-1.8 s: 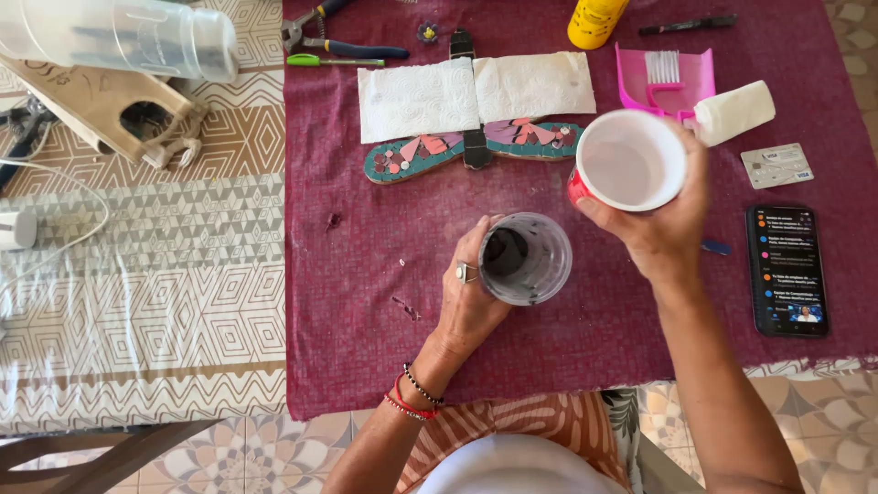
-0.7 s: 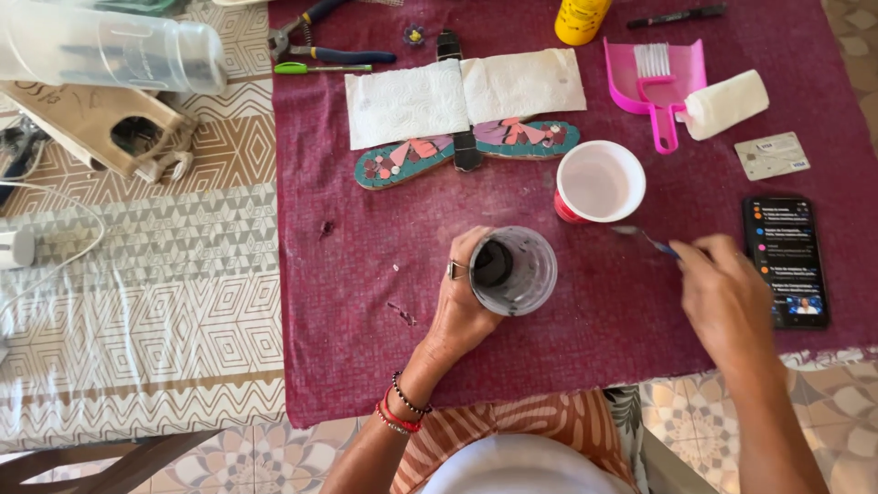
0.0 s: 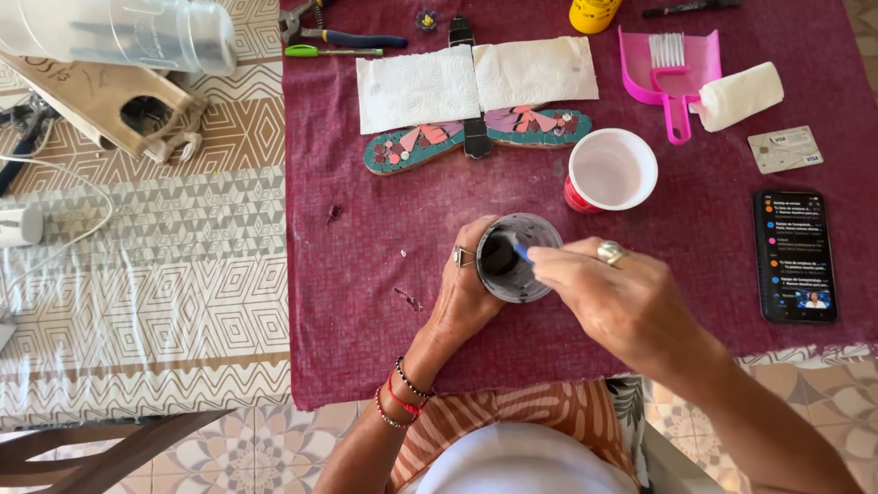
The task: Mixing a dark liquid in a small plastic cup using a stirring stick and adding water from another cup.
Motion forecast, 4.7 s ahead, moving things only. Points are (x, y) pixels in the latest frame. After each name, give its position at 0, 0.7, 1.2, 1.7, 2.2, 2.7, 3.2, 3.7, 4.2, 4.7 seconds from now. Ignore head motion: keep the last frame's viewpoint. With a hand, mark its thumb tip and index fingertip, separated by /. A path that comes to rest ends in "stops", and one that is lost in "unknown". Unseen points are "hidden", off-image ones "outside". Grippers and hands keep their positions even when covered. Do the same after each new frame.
blue-handled metal stirring tool: (523, 252) (512, 269) (519, 250) (518, 248) (526, 265) (527, 255) (511, 250) (515, 247) (528, 255) (517, 276)
right hand: (546, 275)/(542, 271) (526, 278)/(518, 276) (541, 251)/(529, 261) (533, 261)/(519, 263) (554, 272)/(539, 288) (546, 261)/(538, 273) (525, 256)/(516, 270) (537, 266)/(526, 281) (545, 256)/(540, 263) (547, 280)/(530, 286)

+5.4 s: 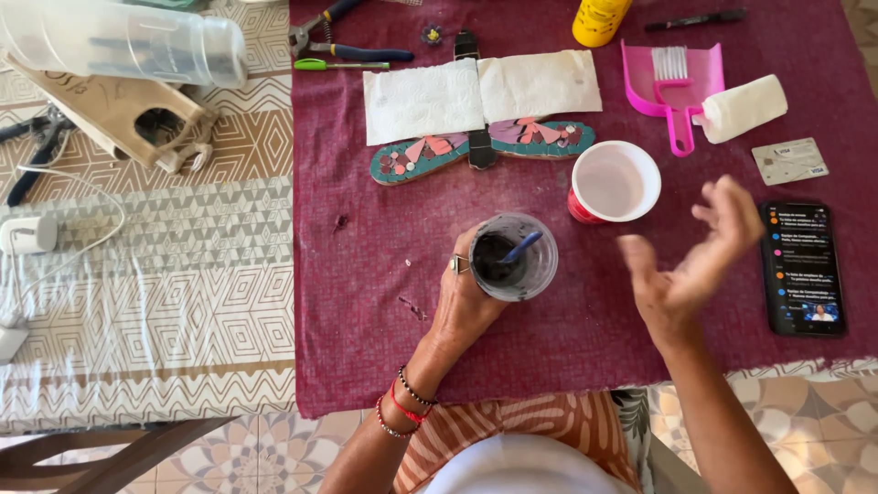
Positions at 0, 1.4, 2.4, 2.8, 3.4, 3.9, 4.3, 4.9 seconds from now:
red plastic cup with white inside: (613, 182) (582, 215) (656, 190) stops
blue-handled metal stirring tool: (520, 248) (520, 248) (520, 248) (514, 241) (505, 240) (503, 237) (510, 265) (513, 244)
left hand: (513, 275)/(487, 226) (522, 276)/(478, 218) (517, 277)/(485, 224) (537, 285)/(475, 220) (533, 288)/(480, 213) (513, 283)/(474, 221) (527, 279)/(502, 222) (516, 294)/(499, 224)
right hand: (626, 236)/(727, 186) (554, 250)/(625, 164) (612, 225)/(735, 164) (526, 250)/(524, 217) (541, 247)/(539, 249) (528, 225)/(541, 253) (532, 254)/(560, 277) (551, 233)/(524, 253)

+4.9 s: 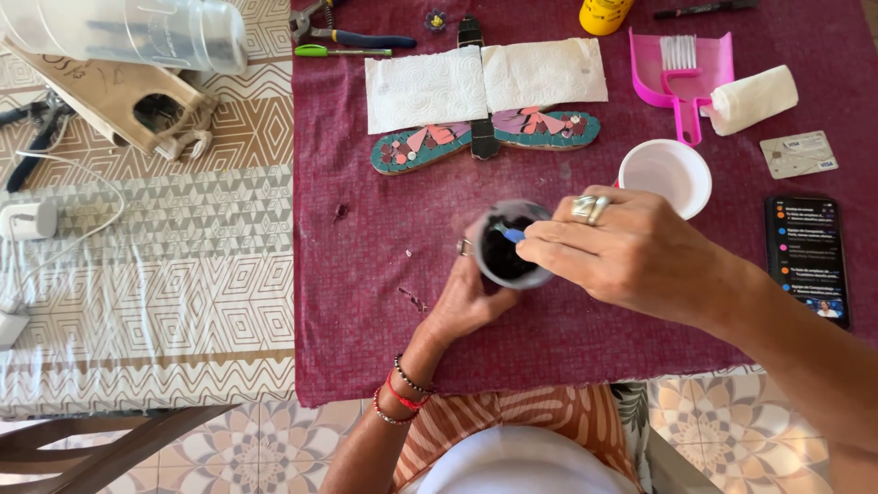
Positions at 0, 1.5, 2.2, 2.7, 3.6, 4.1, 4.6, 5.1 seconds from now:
clear plastic cup with dark mixture: (514, 244) (522, 251) (530, 269) (521, 273) (520, 272) (519, 262) (503, 239) (500, 231)
blue-handled metal stirring tool: (513, 235) (532, 240) (532, 266) (522, 247) (528, 256) (542, 267) (517, 218) (517, 218)
left hand: (516, 286)/(500, 215) (530, 287)/(506, 217) (527, 275)/(504, 225) (530, 276)/(505, 229) (524, 273)/(502, 230) (511, 262)/(489, 226) (518, 265)/(476, 210) (509, 259)/(468, 210)
right hand: (552, 223)/(524, 244) (578, 255)/(566, 264) (555, 290)/(548, 285) (552, 274)/(533, 266) (547, 280)/(547, 285) (564, 266)/(546, 264) (612, 229)/(648, 269) (616, 203)/(704, 149)

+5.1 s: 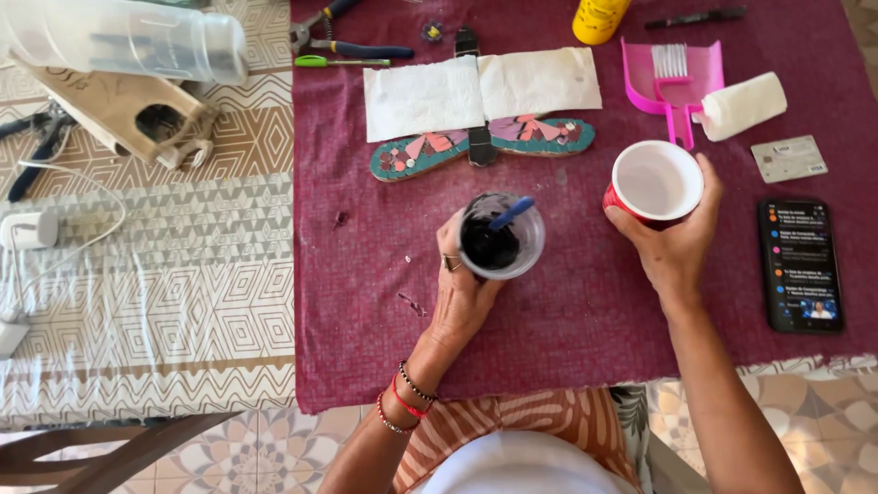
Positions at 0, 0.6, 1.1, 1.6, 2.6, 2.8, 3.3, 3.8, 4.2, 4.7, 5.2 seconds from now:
clear plastic cup with dark mixture: (499, 236) (516, 232) (518, 239) (516, 250) (500, 238) (499, 238) (507, 250) (511, 259) (513, 261) (526, 275) (509, 256)
red plastic cup with white inside: (654, 182) (608, 202) (623, 181) (670, 183) stops
blue-handled metal stirring tool: (509, 215) (509, 215) (509, 215) (509, 215) (487, 250) (487, 239) (488, 241) (504, 263) (500, 255) (525, 262) (488, 253)
left hand: (509, 264)/(468, 216) (521, 270)/(476, 209) (519, 274)/(479, 212) (515, 272)/(485, 216) (531, 276)/(471, 211) (517, 271)/(464, 209) (532, 282)/(497, 215) (525, 277)/(497, 217) (533, 276)/(511, 219) (521, 274)/(505, 233) (511, 265)/(486, 223)
right hand: (613, 208)/(697, 156) (569, 233)/(657, 152) (577, 224)/(673, 137) (622, 205)/(727, 165) (487, 251)/(494, 245) (533, 244)/(529, 254) (520, 236)/(534, 258) (538, 272)/(550, 282) (526, 270)/(527, 273) (568, 278)/(562, 290) (541, 272)/(529, 269)

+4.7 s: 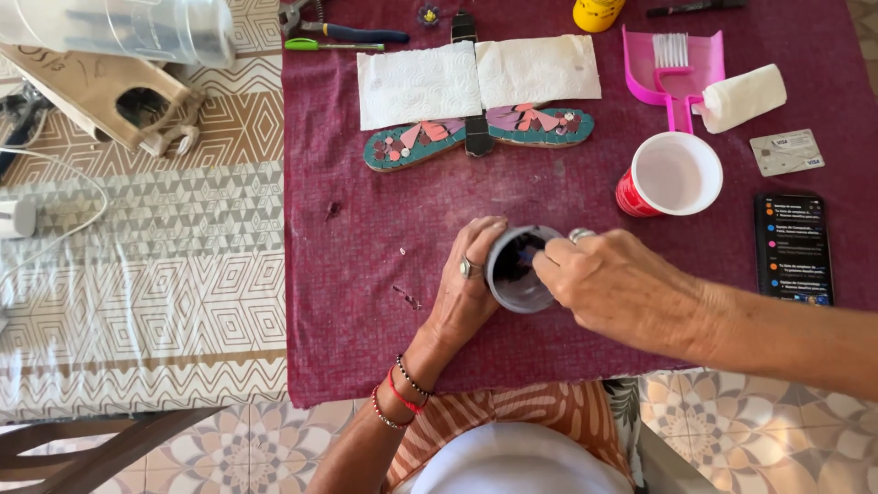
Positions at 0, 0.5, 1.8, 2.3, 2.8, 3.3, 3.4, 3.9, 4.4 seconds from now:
clear plastic cup with dark mixture: (525, 268) (507, 248) (499, 249) (498, 248) (503, 247) (520, 247) (525, 250) (520, 255) (517, 250)
blue-handled metal stirring tool: (530, 255) (502, 243) (497, 239) (507, 247) (498, 257) (517, 240) (526, 249) (523, 248) (512, 235)
left hand: (519, 267)/(504, 224) (509, 257)/(485, 214) (510, 269)/(484, 216) (505, 269)/(485, 212) (512, 269)/(489, 217) (517, 272)/(496, 210) (519, 271)/(499, 210) (515, 266)/(496, 215) (514, 265)/(492, 214)
right hand: (568, 271)/(561, 283) (542, 265)/(530, 262) (528, 263)/(519, 257) (553, 256)/(563, 261) (532, 269)/(530, 280) (556, 247)/(550, 262) (570, 266)/(560, 273) (552, 266)/(549, 274) (540, 253)/(541, 257)

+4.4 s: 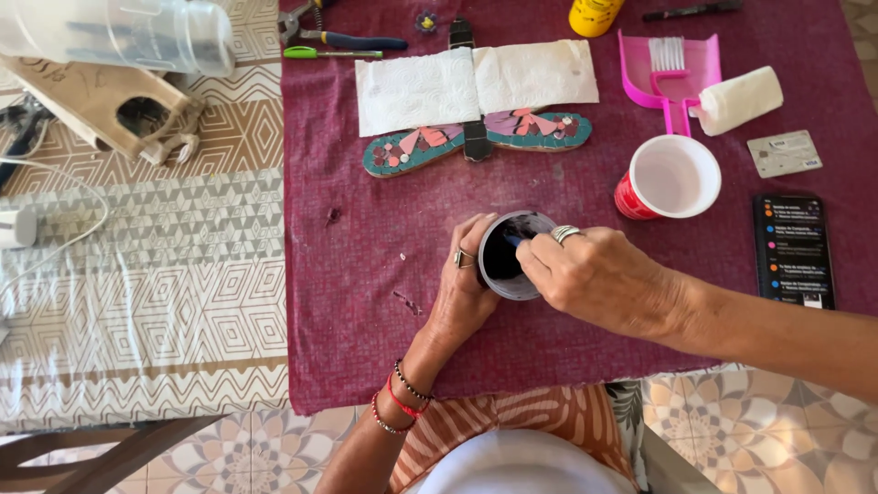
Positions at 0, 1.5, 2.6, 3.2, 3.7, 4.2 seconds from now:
clear plastic cup with dark mixture: (519, 255) (512, 241) (508, 227) stops
red plastic cup with white inside: (671, 178) (671, 178) (652, 185) (587, 198) (595, 187) (664, 178)
blue-handled metal stirring tool: (513, 240) (491, 209) stops
left hand: (516, 270)/(494, 220) (522, 271)/(497, 214) (514, 264)/(479, 206) (513, 264)/(480, 209) (515, 264)/(481, 208) (518, 264)/(466, 215)
right hand: (542, 258)/(543, 263) (541, 216)/(545, 203) (603, 227)/(758, 121) (556, 245)/(666, 117) (552, 234)/(695, 104) (619, 202)/(749, 137)

